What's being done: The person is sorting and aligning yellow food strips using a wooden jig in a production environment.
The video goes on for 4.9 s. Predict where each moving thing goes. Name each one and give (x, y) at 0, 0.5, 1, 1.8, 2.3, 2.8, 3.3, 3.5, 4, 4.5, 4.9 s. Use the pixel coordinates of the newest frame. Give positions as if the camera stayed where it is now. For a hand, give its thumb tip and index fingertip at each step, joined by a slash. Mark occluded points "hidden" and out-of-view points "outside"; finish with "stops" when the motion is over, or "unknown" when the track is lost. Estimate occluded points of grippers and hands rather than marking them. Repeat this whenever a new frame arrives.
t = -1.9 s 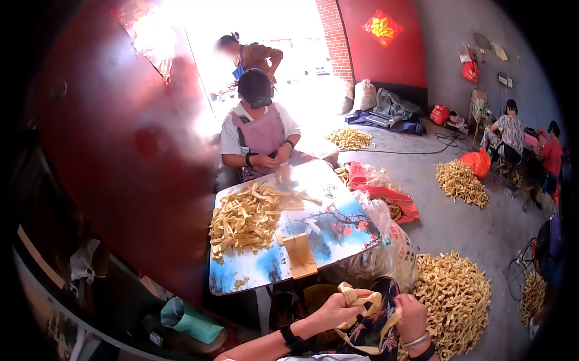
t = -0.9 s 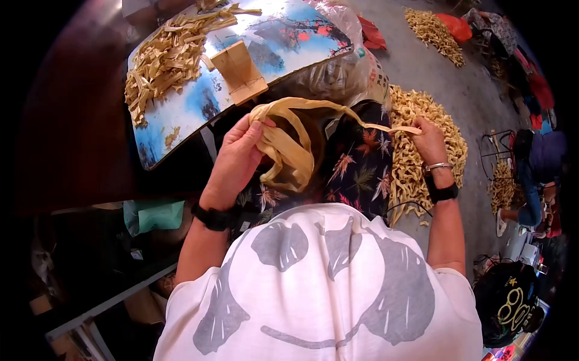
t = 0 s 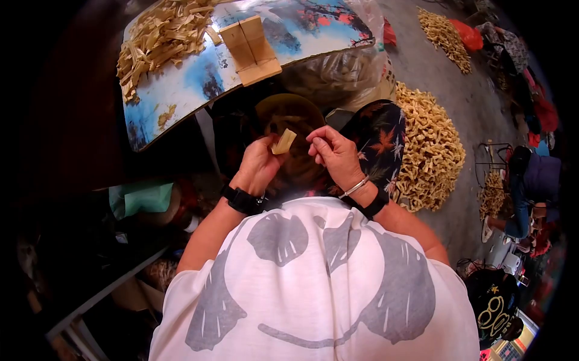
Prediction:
long yellow food strip: (284, 142) (296, 142) (299, 138) (299, 125) (292, 118) (303, 129) (299, 132) (292, 126) (247, 40) (236, 102) (292, 92)
left hand: (273, 132)/(279, 131) (289, 137)/(293, 136) (291, 135)/(299, 120) (297, 128)/(298, 128) (286, 120)/(289, 115) (299, 132)/(305, 131) (287, 137)/(292, 142) (283, 132)/(288, 142) (231, 47)/(236, 53) (225, 48)/(234, 52) (289, 101)/(292, 97)
right hand: (311, 146)/(310, 139) (300, 143)/(301, 139) (301, 126)/(298, 129) (302, 124)/(296, 129) (306, 125)/(308, 131) (303, 115)/(296, 120) (301, 124)/(302, 123) (299, 112)/(301, 116) (265, 26)/(268, 31) (280, 44)/(287, 44) (287, 97)/(285, 90)

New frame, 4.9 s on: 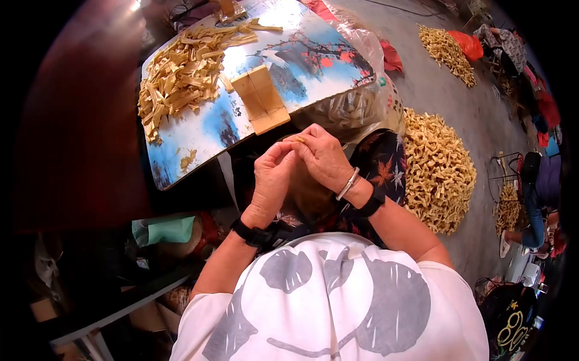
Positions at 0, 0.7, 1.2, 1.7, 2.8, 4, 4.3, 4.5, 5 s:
long yellow food strip: (299, 141) (314, 177) (309, 181) (303, 172) (305, 164) (295, 158) (297, 170) (290, 155) (253, 88)
left hand: (297, 150)/(300, 145) (300, 181)/(307, 168) (300, 181)/(308, 167) (303, 179)/(302, 176) (297, 176)/(297, 173) (291, 175)/(296, 183) (289, 179)/(294, 189) (286, 167)/(291, 171) (245, 92)/(247, 97)
right hand: (295, 146)/(293, 138) (315, 164)/(312, 167) (311, 174)/(310, 175) (304, 174)/(306, 179) (303, 157)/(306, 160) (290, 167)/(291, 169) (294, 164)/(299, 163) (287, 149)/(291, 152) (269, 77)/(274, 77)

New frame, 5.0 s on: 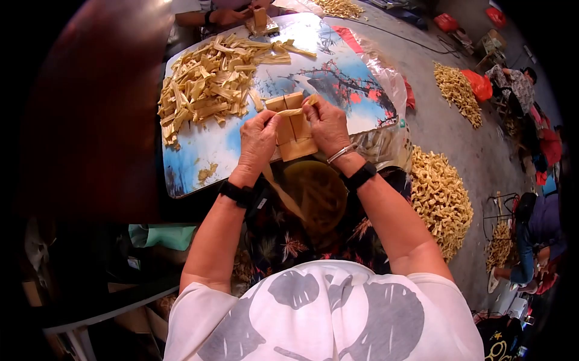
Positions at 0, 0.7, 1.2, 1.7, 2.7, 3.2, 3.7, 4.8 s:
long yellow food strip: (287, 114) (326, 185) (330, 211) (332, 221) (324, 208) (330, 210) (327, 213) (287, 113)
left hand: (278, 116)/(278, 121) (321, 194)/(323, 189) (328, 213)/(330, 209) (328, 216)/(338, 208) (311, 205)/(311, 200) (326, 212)/(326, 205) (317, 212)/(319, 211) (278, 113)/(276, 115)
right hand: (304, 106)/(309, 106) (319, 190)/(316, 179) (327, 239)/(327, 237) (333, 208)/(329, 214) (336, 220)/(342, 220) (329, 198)/(322, 203) (323, 214)/(326, 211) (305, 105)/(307, 106)

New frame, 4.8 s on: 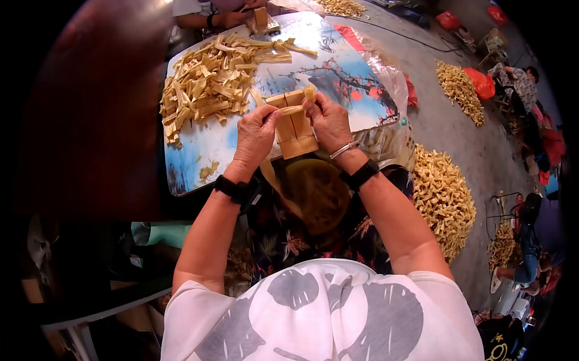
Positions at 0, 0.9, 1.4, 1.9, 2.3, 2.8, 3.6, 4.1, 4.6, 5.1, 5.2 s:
long yellow food strip: (288, 111) (325, 201) (330, 218) (321, 214) (322, 211) (321, 206) (324, 203) (324, 203) (312, 205) (289, 113) (287, 107)
left hand: (278, 111)/(277, 113) (311, 203)/(315, 207) (319, 215)/(330, 209) (316, 209)/(326, 201) (315, 208)/(320, 202) (313, 204)/(314, 205) (319, 210)/(319, 203) (315, 205)/(316, 209) (304, 206)/(306, 210) (277, 118)/(275, 117) (276, 111)/(274, 112)
right hand: (305, 103)/(307, 104) (324, 200)/(323, 195) (337, 205)/(330, 215) (323, 208)/(318, 209) (329, 204)/(319, 205) (331, 200)/(325, 205) (326, 188)/(324, 190) (322, 198)/(320, 201) (316, 199)/(318, 201) (304, 105)/(309, 109) (304, 101)/(308, 104)

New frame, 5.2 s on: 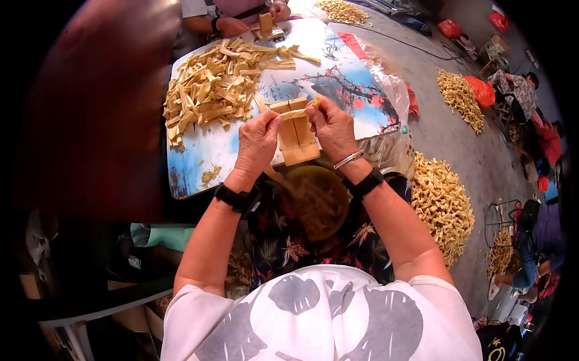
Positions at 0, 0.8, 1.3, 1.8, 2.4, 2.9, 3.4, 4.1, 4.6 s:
long yellow food strip: (290, 115) (329, 181) (328, 210) (329, 224) (326, 212) (319, 207) (323, 212) (318, 193) (293, 116)
left hand: (280, 118)/(278, 119) (324, 186)/(328, 185) (326, 211)/(329, 206) (319, 220)/(332, 209) (320, 216)/(318, 212) (310, 208)/(311, 203) (323, 219)/(326, 219) (305, 203)/(308, 205) (279, 119)/(280, 123)
right hand: (308, 109)/(312, 111) (325, 185)/(326, 179) (332, 231)/(332, 228) (329, 212)/(324, 216) (331, 209)/(323, 210) (330, 218)/(334, 218) (322, 203)/(324, 200) (327, 179)/(328, 183) (310, 107)/(312, 111)

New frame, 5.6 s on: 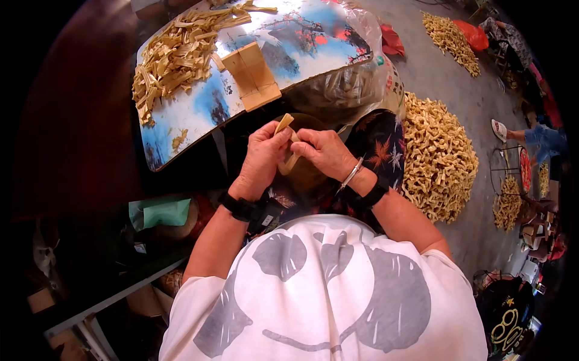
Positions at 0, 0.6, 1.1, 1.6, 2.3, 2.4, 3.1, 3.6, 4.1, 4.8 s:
long yellow food strip: (288, 140) hidden hidden hidden (298, 166) (291, 166) (288, 146) (294, 136) (297, 145) (301, 150)
left hand: (289, 127)/(293, 130) (292, 153)/(299, 162) unknown
right hand: (293, 145)/(299, 144) (303, 155)/(302, 152) unknown

